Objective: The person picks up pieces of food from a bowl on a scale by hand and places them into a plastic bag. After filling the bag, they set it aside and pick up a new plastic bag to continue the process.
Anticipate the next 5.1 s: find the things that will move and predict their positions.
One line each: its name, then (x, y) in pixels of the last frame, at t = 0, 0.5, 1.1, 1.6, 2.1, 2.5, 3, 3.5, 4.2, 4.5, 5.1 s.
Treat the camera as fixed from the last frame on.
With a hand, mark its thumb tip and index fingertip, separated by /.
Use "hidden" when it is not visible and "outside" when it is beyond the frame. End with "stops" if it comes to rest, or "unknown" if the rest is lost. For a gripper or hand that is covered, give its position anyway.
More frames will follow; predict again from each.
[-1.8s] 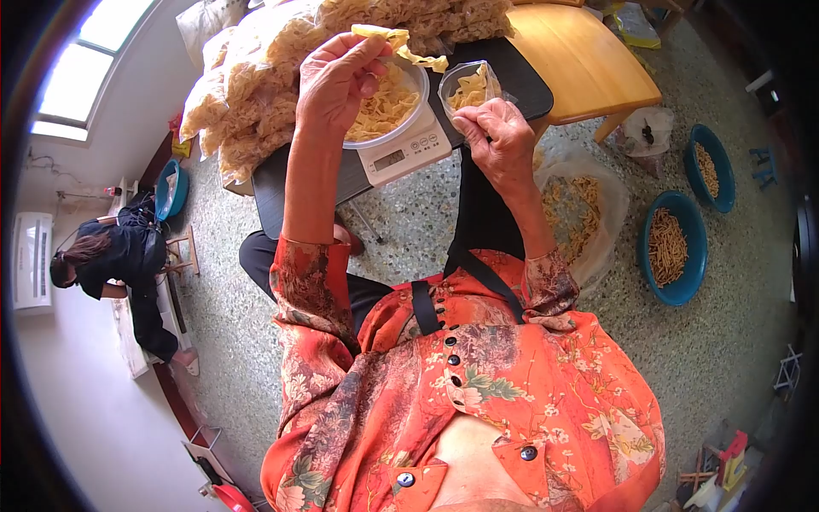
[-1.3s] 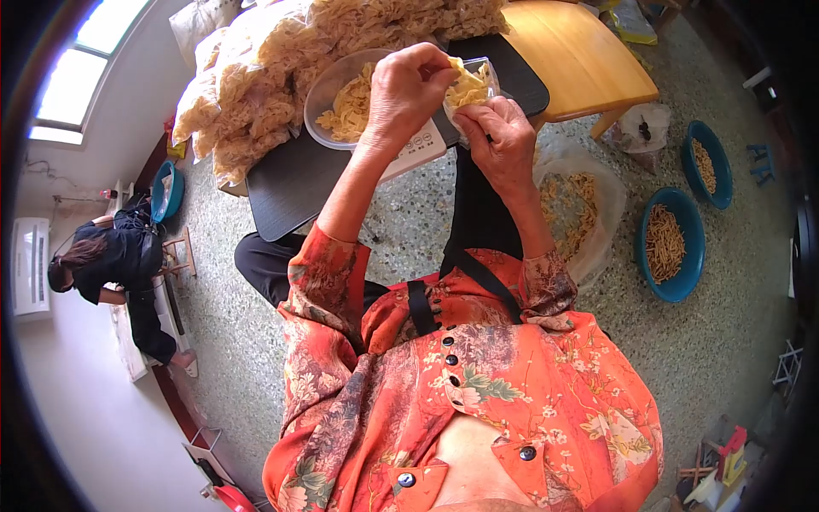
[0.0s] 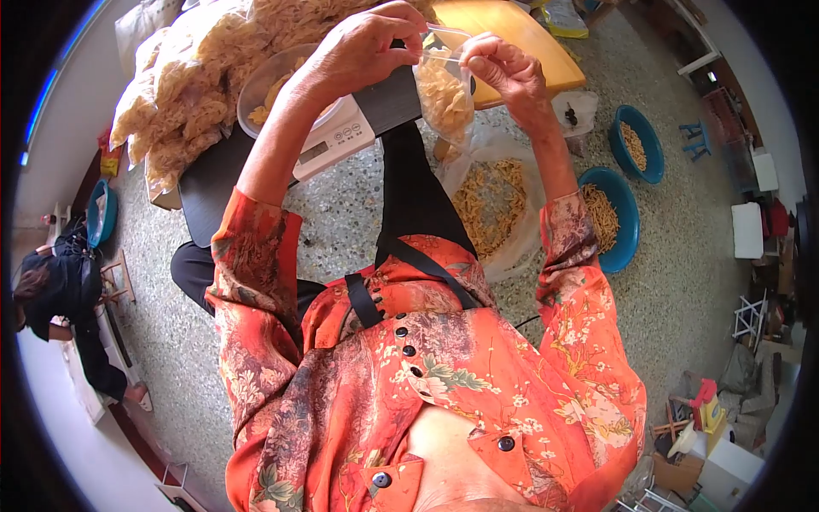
small clear plastic bag: (444, 87) (442, 81) (418, 69) (405, 76) (411, 57) (419, 50) (404, 66) (402, 67) (392, 72) (391, 69) (402, 71)
pinch of yellow food strips: hidden hidden hidden hidden hidden hidden hidden hidden (306, 48) (360, 37) hidden
left hand: (416, 55)/(415, 46) (420, 50)/(411, 44) (398, 42)/(392, 37) (391, 42)/(388, 37) (345, 12)/(343, 4) (279, 62)/(280, 56) (328, 95)/(327, 79) (327, 93)/(328, 85) (291, 52)/(299, 48) (359, 43)/(357, 38) (350, 38)/(352, 34)
right hand: (466, 63)/(462, 61) (472, 56)/(472, 53) (452, 46)/(452, 42) (432, 49)/(433, 47) (425, 29)/(433, 23) (435, 19)/(443, 15) (416, 45)/(420, 39) (414, 46)/(418, 41) (404, 68)/(408, 61) (395, 77)/(399, 67) (410, 76)/(416, 67)

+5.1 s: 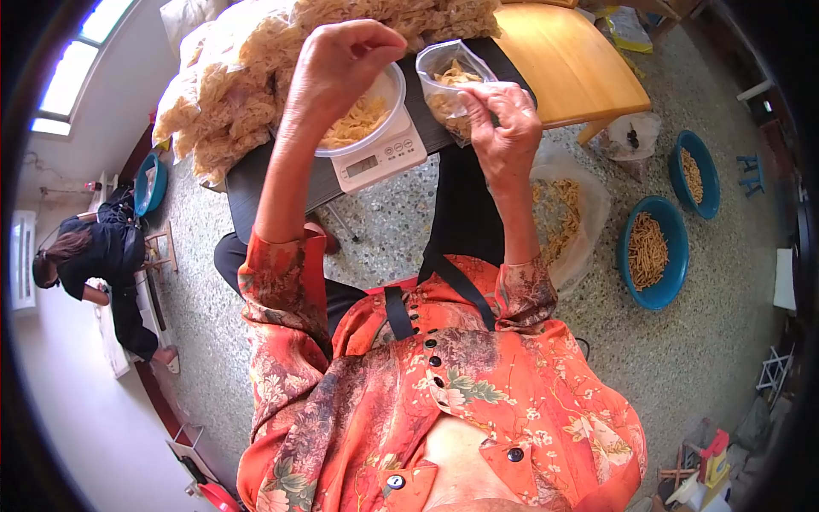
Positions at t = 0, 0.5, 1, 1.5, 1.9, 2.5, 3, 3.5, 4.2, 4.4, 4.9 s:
pinch of yellow food strips: hidden hidden hidden (321, 74) (382, 46) hidden hidden hidden hidden hidden hidden
pinch of yellow food strips: hidden hidden hidden hidden hidden hidden hidden hidden (379, 47) (442, 73) hidden
left hand: (397, 53)/(399, 47) (333, 133)/(345, 115) (332, 117)/(334, 104) (322, 72)/(324, 69) (366, 43)/(376, 39) (356, 62)/(356, 55) (354, 114)/(360, 95) (350, 94)/(349, 83) (376, 48)/(381, 40) (435, 61)/(435, 47) (443, 133)/(461, 78)

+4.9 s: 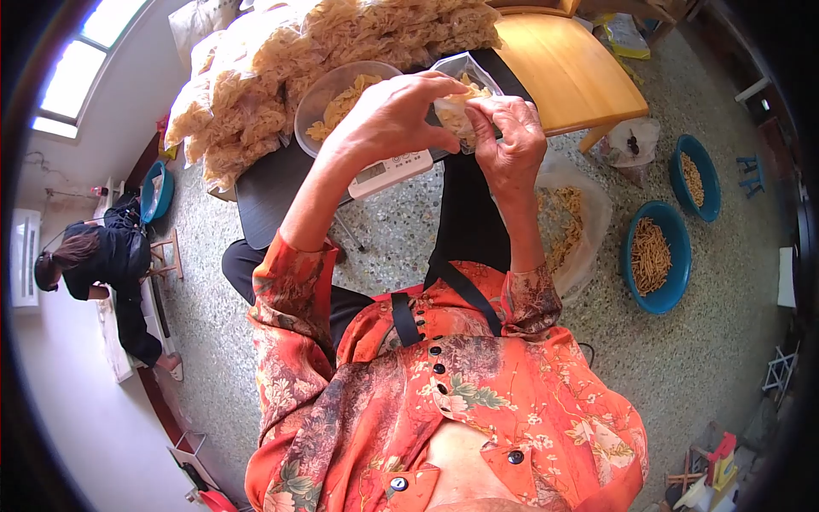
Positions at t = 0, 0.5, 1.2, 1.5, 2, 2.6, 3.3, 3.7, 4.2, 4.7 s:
pinch of yellow food strips: hidden hidden hidden hidden (344, 67) (346, 40) (456, 87) hidden hidden hidden
left hand: (449, 142)/(465, 89) (455, 124)/(469, 94) (360, 138)/(364, 124) (356, 132)/(357, 119) (343, 69)/(344, 65) (326, 32)/(327, 25) (448, 72)/(446, 55) (348, 63)/(349, 58) (340, 115)/(331, 110) (336, 112)/(331, 108)

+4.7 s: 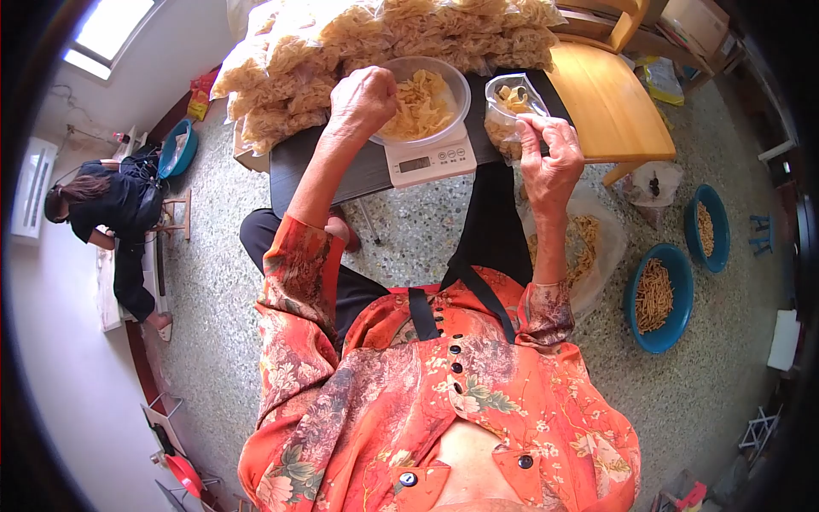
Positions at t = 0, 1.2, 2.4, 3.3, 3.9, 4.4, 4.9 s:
pinch of yellow food strips: hidden hidden hidden hidden (437, 63) (518, 98) hidden
left hand: (391, 100)/(387, 94) (408, 48)/(403, 45) (519, 113)/(527, 108) (407, 99)/(411, 91) (434, 58)/(434, 53) (506, 95)/(515, 84) (504, 139)/(530, 110)

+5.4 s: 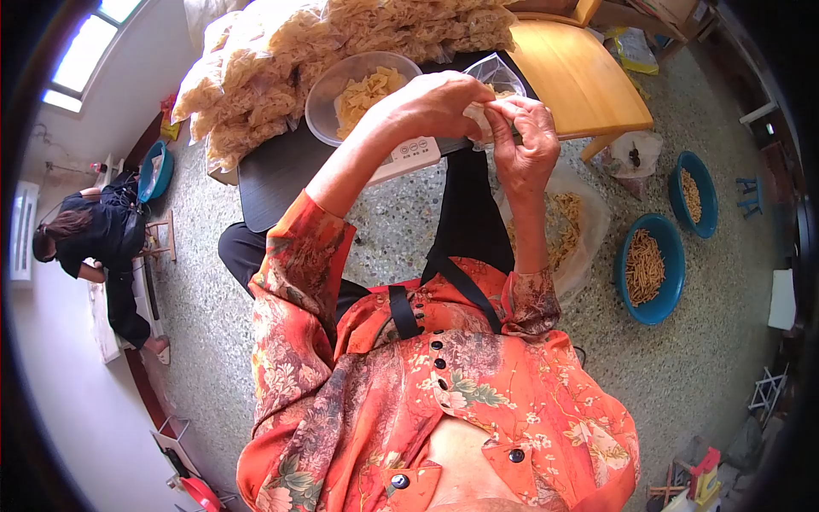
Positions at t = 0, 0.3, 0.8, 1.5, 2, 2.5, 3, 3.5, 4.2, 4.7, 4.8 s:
small clear plastic bag: (490, 100) (490, 101) (488, 100) (480, 103) (472, 101) (491, 102) (482, 100) (479, 100) (474, 102) (486, 102) (488, 98)
pinch of yellow food strips: hidden hidden hidden (367, 78) (464, 75) hidden hidden hidden hidden hidden hidden
pinch of yellow food strips: hidden hidden hidden hidden hidden hidden hidden (360, 76) (471, 63) hidden hidden
left hand: (476, 129)/(492, 96) (404, 66)/(410, 54) (381, 115)/(391, 102) (367, 84)/(365, 82) (466, 79)/(467, 62) (395, 96)/(390, 86) (394, 119)/(380, 113) (362, 78)/(362, 79) (471, 70)/(466, 63) (465, 124)/(491, 87) (474, 131)/(497, 95)
right hand: (486, 110)/(493, 104) (495, 109)/(505, 105) (491, 110)/(500, 108) (484, 111)/(491, 107) (470, 115)/(477, 108) (497, 110)/(505, 107) (487, 110)/(496, 108) (484, 112)/(490, 107) (473, 115)/(480, 108) (488, 111)/(494, 106) (489, 111)/(496, 106)

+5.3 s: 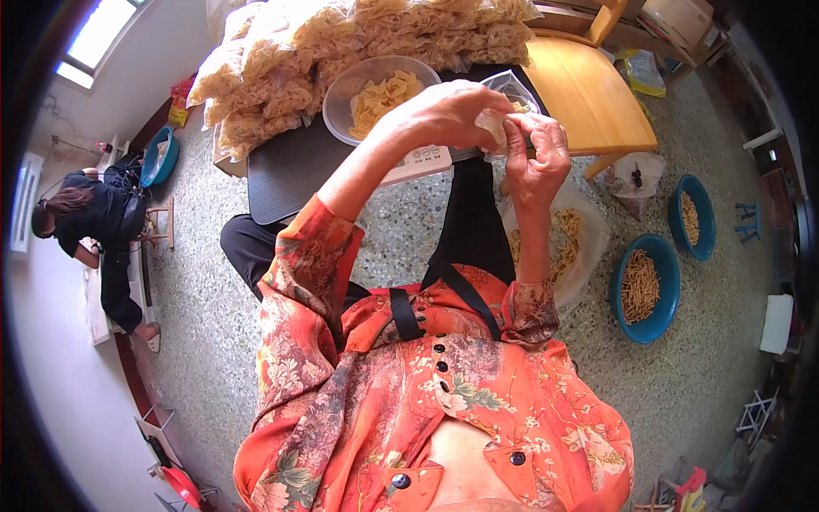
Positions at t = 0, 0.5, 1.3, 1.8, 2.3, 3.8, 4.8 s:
left hand: (490, 141)/(507, 110) (383, 100)/(380, 82) (378, 102)/(376, 94) (360, 67)/(362, 66) (362, 61)/(367, 58) (485, 137)/(516, 109) (399, 109)/(397, 78)

